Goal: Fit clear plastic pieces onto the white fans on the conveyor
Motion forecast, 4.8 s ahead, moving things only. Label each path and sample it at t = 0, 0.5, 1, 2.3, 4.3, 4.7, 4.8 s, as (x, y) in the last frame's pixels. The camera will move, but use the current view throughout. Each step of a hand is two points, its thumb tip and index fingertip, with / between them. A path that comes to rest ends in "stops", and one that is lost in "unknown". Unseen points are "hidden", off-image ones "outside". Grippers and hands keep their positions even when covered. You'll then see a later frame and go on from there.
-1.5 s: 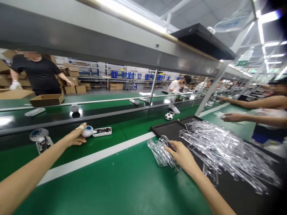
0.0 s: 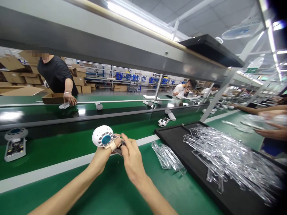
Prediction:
white handheld fan: (109, 140) (116, 145) (91, 131) (78, 133) hidden hidden hidden
soccer-ball pattern handheld fan: (163, 122) (163, 122) (163, 122) (137, 134) hidden hidden hidden
white handheld fan: (170, 114) (170, 114) (170, 114) (170, 114) hidden (131, 123) (128, 120)
clear plastic cover: (118, 146) (127, 151) (90, 137) (77, 136) hidden hidden hidden
clear plastic cover: hidden hidden (178, 155) (138, 144) hidden hidden hidden
clear plastic cover: hidden hidden hidden hidden (167, 154) (174, 149) (173, 147)
left hand: (121, 139)/(120, 137) (128, 140)/(124, 137) (116, 120)/(110, 118) (132, 115)/(130, 112) unknown
right hand: (126, 144)/(123, 136) (137, 137)/(131, 148) (172, 162)/(173, 157) (134, 151)/(136, 133) (167, 158)/(170, 149) (175, 153)/(176, 145) (175, 148)/(174, 141)

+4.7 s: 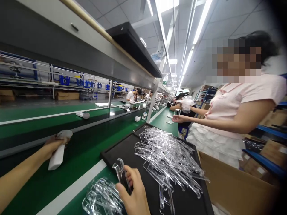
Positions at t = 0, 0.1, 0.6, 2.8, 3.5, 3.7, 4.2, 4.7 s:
white handheld fan: (59, 150) (50, 149) (36, 200) hidden hidden hidden hidden hidden
clear plastic cover: (122, 174) (119, 173) outside hidden hidden hidden hidden hidden
clear plastic cover: hidden hidden hidden hidden hidden hidden (122, 183) (108, 183)
left hand: (69, 136)/(63, 136) (54, 135)/(52, 136) outside/(37, 157) (11, 179)/(13, 158) outside outside outside/(106, 187) outside
right hand: (121, 183)/(122, 168) (118, 180)/(118, 165) outside/(40, 194) (154, 184)/(158, 172) (122, 195)/(115, 179) (110, 203)/(104, 172) (127, 200)/(115, 184) (106, 176)/(103, 183)

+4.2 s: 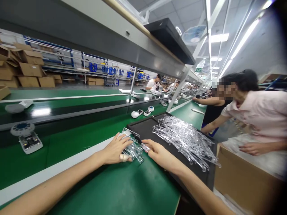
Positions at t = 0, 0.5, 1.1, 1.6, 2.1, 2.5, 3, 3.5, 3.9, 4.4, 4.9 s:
white handheld fan: (137, 113) (137, 113) (137, 113) (137, 113) (137, 113) (137, 113) (137, 113) (137, 113) (95, 128) (72, 131) (26, 139)
clear plastic cover: (143, 146) (135, 141) (151, 146) (163, 146) (168, 145) (160, 141) (151, 147) (143, 134) (143, 132) hidden hidden
clear plastic cover: hidden hidden hidden hidden hidden hidden hidden hidden hidden (167, 123) (116, 164)
left hand: (132, 161)/(133, 144) (134, 155)/(143, 152) (150, 132)/(149, 135) (166, 132)/(160, 135) (172, 130)/(164, 133) (166, 133)/(161, 132) (152, 138)/(149, 133) (149, 136)/(147, 137) (101, 123)/(94, 123) unknown
right hand: (148, 150)/(140, 142) (137, 134)/(135, 137) (180, 125)/(185, 121) (187, 126)/(188, 126) (179, 124)/(180, 125) (171, 129)/(172, 127) (167, 136)/(167, 133) (159, 139)/(158, 138) (160, 139)/(157, 138) (164, 122)/(165, 121) (105, 150)/(107, 148)

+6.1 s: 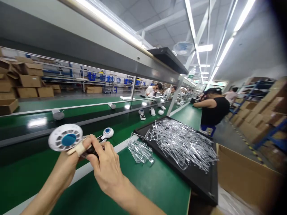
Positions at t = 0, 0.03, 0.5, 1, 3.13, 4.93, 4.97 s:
white handheld fan: (74, 143) (72, 143) (74, 144) (11, 157) hidden hidden hidden
white handheld fan: (105, 136) (105, 136) (105, 136) (105, 136) (90, 153) hidden hidden
white handheld fan: (142, 114) (142, 114) (142, 114) (142, 114) (142, 114) (96, 136) (96, 136)
clear plastic cover: hidden hidden hidden (135, 136) (105, 158) hidden hidden
left hand: (93, 139)/(92, 136) (92, 139)/(92, 137) (87, 137)/(84, 137) (82, 134)/(79, 129) (104, 147)/(100, 143) (98, 121)/(96, 122) (98, 121)/(96, 122)
right hand: (93, 150)/(94, 135) (96, 146)/(96, 133) (108, 137)/(106, 146) (131, 130)/(134, 135) (118, 142)/(109, 154) (118, 198)/(120, 178) (117, 200)/(121, 178)

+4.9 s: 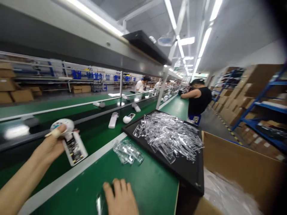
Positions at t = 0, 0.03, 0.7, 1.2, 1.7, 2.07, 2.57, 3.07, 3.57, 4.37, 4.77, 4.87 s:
white handheld fan: (70, 141) (67, 143) outside (21, 163) (60, 154) (36, 150) hidden hidden hidden hidden hidden hidden
soccer-ball pattern handheld fan: (114, 119) (114, 119) (114, 119) (114, 119) (114, 119) (114, 119) (83, 132) (78, 146) (73, 146) (57, 155) outside outside
clear plastic cover: (100, 203) (102, 203) (77, 158) (84, 161) (90, 161) (37, 160) outside stops
clear plastic cover: hidden hidden hidden hidden hidden (123, 149) (128, 147) (97, 154) (69, 159) (76, 163) outside outside
left hand: (72, 123)/(71, 124) (70, 124)/(70, 125) (68, 135)/(67, 134) (81, 144)/(89, 143) (87, 143)/(88, 141) (54, 131)/(48, 131) (94, 128)/(90, 122) (64, 128)/(72, 125) (49, 134)/(66, 126) (70, 148)/(71, 144) (29, 146)/(19, 143) (45, 149)/(32, 145)
right hand: (102, 208)/(104, 184) (102, 209)/(105, 183) (71, 163)/(76, 143) (85, 166)/(85, 146) (99, 145)/(94, 156) (126, 152)/(126, 154) (133, 151)/(128, 152) (98, 148)/(98, 139) (68, 164)/(78, 137) (92, 142)/(87, 154) (134, 146)/(134, 147) (134, 147)/(134, 148)

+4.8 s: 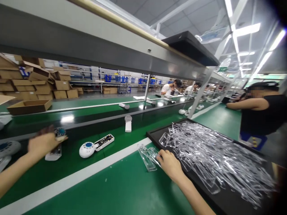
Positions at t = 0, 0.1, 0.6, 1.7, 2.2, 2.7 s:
soccer-ball pattern handheld fan: (56, 145) (52, 139) (52, 139) hidden hidden hidden
white handheld fan: (96, 146) (96, 146) (85, 146) (92, 166) (61, 155) (40, 148)
white handheld fan: (128, 124) (128, 124) (128, 124) (128, 124) (128, 124) (95, 134)
clear plastic cover: (54, 152) (49, 147) hidden hidden hidden hidden
clear plastic cover: (155, 156) (157, 159) (127, 150) (114, 165) hidden hidden
clear plastic cover: hidden hidden hidden hidden (156, 163) (160, 157)
left hand: (77, 133)/(72, 129) (86, 138)/(78, 133) (90, 138)/(82, 126) (116, 164)/(112, 155) unknown
right hand: (159, 156)/(159, 157) (159, 157)/(158, 159) (131, 155)/(129, 144) (128, 148)/(118, 162) (158, 166)/(159, 160) (165, 162)/(160, 156)

